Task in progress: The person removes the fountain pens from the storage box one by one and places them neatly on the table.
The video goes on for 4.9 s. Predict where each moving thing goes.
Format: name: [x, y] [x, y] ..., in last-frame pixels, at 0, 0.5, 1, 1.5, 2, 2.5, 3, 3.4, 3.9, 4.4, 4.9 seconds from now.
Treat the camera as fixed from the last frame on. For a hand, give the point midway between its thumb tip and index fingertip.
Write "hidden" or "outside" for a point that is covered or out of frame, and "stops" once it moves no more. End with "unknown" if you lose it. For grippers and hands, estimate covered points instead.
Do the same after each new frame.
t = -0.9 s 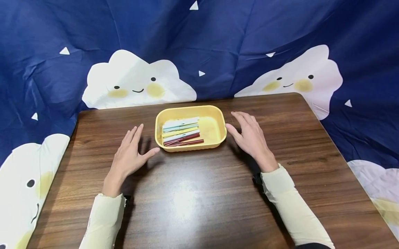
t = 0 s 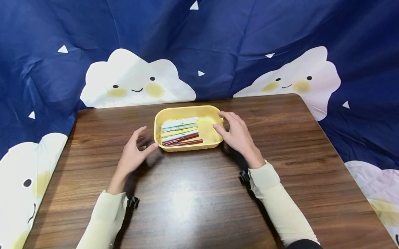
right hand: [220, 119] [212, 118] [203, 123] [198, 123] [198, 118] [198, 118] [200, 122] [200, 125] [198, 121] stops

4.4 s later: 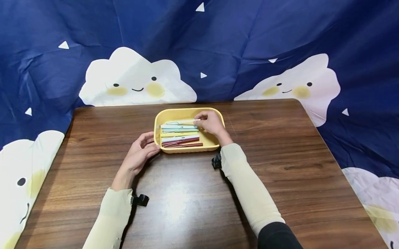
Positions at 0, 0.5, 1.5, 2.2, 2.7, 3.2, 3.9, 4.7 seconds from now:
white fountain pen: [183, 122] [185, 121] [191, 119] [201, 115] [208, 116] [213, 116] [222, 117] [231, 116]
right hand: [199, 121] [200, 120] [207, 117] [219, 114] [227, 115] [230, 114] [239, 115] [249, 115]

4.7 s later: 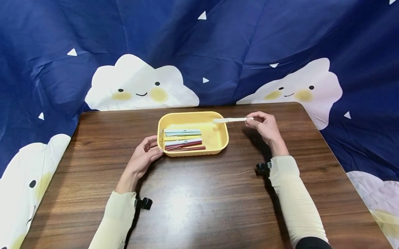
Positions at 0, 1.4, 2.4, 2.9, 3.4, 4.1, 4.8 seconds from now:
white fountain pen: [233, 120] [244, 123] stops
right hand: [251, 119] [260, 122] [260, 122] [261, 121] [265, 117] [256, 112] [243, 112]

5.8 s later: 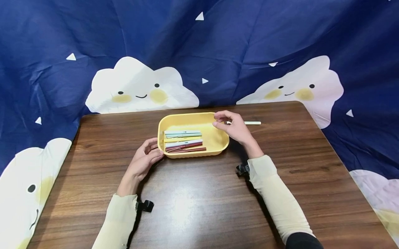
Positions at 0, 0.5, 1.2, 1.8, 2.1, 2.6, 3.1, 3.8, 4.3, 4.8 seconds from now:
light blue fountain pen: [183, 132] [183, 132] [183, 132] [183, 132] [182, 132] [184, 133] [184, 133] [184, 130] [187, 129] [195, 126]
right hand: [219, 121] [210, 123] [201, 126] [195, 129] [194, 131] [195, 135] [196, 134] [197, 133] [202, 131] [208, 127]

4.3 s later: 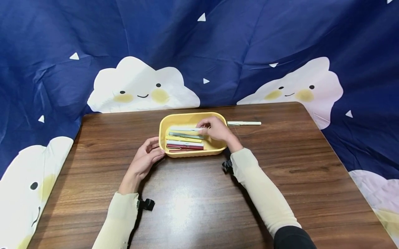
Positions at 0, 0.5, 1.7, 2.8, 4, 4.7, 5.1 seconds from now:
light blue fountain pen: [188, 129] [196, 126] [215, 123] [235, 124] [245, 125] stops
right hand: [202, 130] [209, 127] [228, 125] [247, 126] [257, 128] stops

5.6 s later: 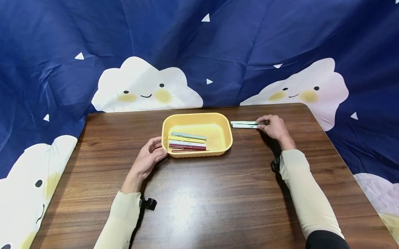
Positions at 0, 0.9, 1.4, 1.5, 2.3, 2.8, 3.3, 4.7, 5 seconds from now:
right hand: [261, 124] [258, 120] [250, 117] [248, 116] [233, 120] [222, 121] [216, 123] [197, 136] [196, 138]

